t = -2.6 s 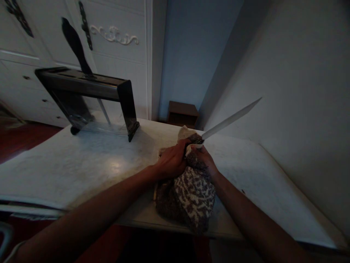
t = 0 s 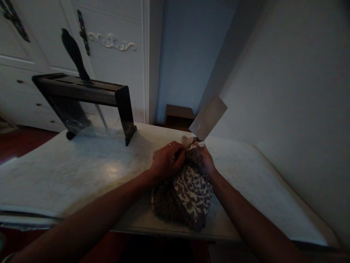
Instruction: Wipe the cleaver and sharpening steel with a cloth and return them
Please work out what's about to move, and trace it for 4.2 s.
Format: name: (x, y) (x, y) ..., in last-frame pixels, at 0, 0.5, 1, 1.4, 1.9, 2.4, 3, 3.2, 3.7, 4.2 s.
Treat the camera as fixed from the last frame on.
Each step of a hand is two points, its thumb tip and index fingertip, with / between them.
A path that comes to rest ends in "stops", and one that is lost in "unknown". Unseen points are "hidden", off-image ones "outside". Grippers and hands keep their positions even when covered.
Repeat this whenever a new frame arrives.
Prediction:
steel cleaver with black handle: (202, 127) (199, 125) (201, 133) (195, 133) (182, 134) (177, 137) (186, 141) (187, 143) stops
brown patterned cloth: (185, 188) (184, 190) (185, 182) (186, 176) (184, 176) (184, 178) (192, 174) (193, 174) (195, 173) (196, 173)
left hand: (184, 153)/(184, 153) (183, 160)/(183, 156) (179, 152)/(180, 149) (170, 136)/(167, 137) (153, 131)/(153, 130) (149, 128)/(149, 128) (166, 136)/(162, 138) (171, 141)/(164, 143) (170, 144)/(169, 148) (172, 140)/(168, 138)
right hand: (195, 142)/(194, 140) (191, 145)/(190, 144) (208, 136)/(205, 141) (215, 135)/(211, 141) (213, 137)/(210, 140) (208, 136)/(205, 138) (218, 137)/(214, 142) (219, 137)/(215, 142) (221, 138)/(215, 143) (222, 139)/(215, 145)

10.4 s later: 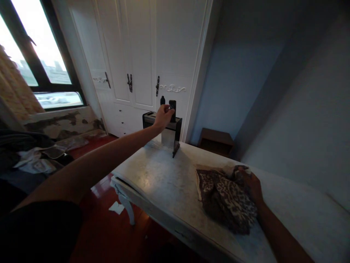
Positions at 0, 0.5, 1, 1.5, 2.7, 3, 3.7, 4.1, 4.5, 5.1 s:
sharpening steel with black handle: (162, 102) (162, 102) (162, 102) (161, 117) (163, 76) (173, 82) (233, 153) (226, 159) (229, 169) (229, 170)
brown patterned cloth: (226, 197) (212, 189) (192, 183) (191, 183) (191, 183) (189, 184) (189, 183) (200, 182) (205, 183) (203, 185)
left hand: (172, 111)/(170, 108) (162, 111)/(161, 107) (156, 109)/(154, 103) (165, 112)/(161, 106) (172, 54)/(169, 51) (185, 64)/(182, 55) (219, 137)/(206, 128) (213, 153)/(204, 148) (215, 168)/(208, 167) (217, 169)/(211, 174)
right hand: (239, 169)/(238, 172) (226, 163)/(226, 169) (206, 158)/(206, 162) (208, 159)/(207, 161) (208, 159)/(207, 162) (209, 162)/(207, 165) (221, 163)/(217, 164) (235, 167)/(223, 161) (250, 168)/(233, 159) (241, 163)/(230, 160)

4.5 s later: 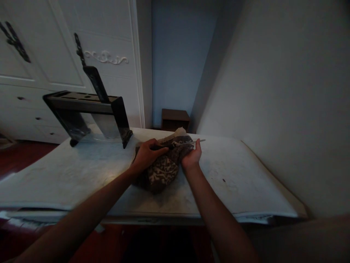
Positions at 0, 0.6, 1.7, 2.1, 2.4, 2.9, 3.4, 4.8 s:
sharpening steel with black handle: (178, 145) (180, 145) (177, 142) (175, 142) (172, 141) (171, 139) (171, 140) (179, 138)
brown patterned cloth: (162, 164) (160, 166) (177, 159) (182, 157) (180, 157) (178, 156) (176, 156) (166, 160)
left hand: (167, 147)/(161, 148) (171, 147)/(167, 153) (166, 145)/(163, 141) (162, 140)/(160, 143) (161, 137)/(156, 145) (159, 136)/(155, 140) (158, 138)/(155, 139) (163, 145)/(163, 141)
right hand: (197, 138)/(183, 134) (190, 136)/(181, 135) unknown

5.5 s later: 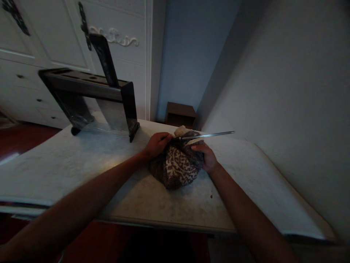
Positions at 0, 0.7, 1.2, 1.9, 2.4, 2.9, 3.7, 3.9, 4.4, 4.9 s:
sharpening steel with black handle: (194, 137) (200, 134) (202, 137) (201, 136) (197, 130) (200, 134) (205, 142) stops
brown patterned cloth: (177, 162) (178, 164) (177, 166) (177, 166) (177, 165) (177, 167) stops
left hand: (173, 136)/(173, 143) (175, 137)/(176, 139) (177, 138)/(178, 140) (177, 138)/(178, 141) (175, 136)/(175, 138) (176, 138)/(176, 140) (177, 150)/(180, 143) stops
right hand: (192, 148)/(188, 141) (195, 149)/(191, 144) (196, 148)/(190, 147) (194, 144)/(188, 145) (200, 134)/(187, 137) (189, 143)/(185, 141) stops

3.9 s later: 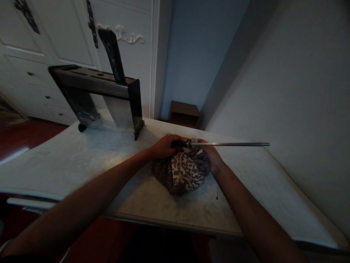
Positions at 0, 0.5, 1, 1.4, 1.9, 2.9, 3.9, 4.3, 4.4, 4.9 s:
left hand: (182, 150)/(185, 144) (182, 149)/(186, 145) (183, 148)/(187, 143) (182, 146)/(184, 142) (181, 145)/(183, 141) (181, 144)/(185, 141) (181, 148)/(184, 143) (178, 145)/(184, 140) (177, 144)/(184, 138) (178, 148)/(181, 141)

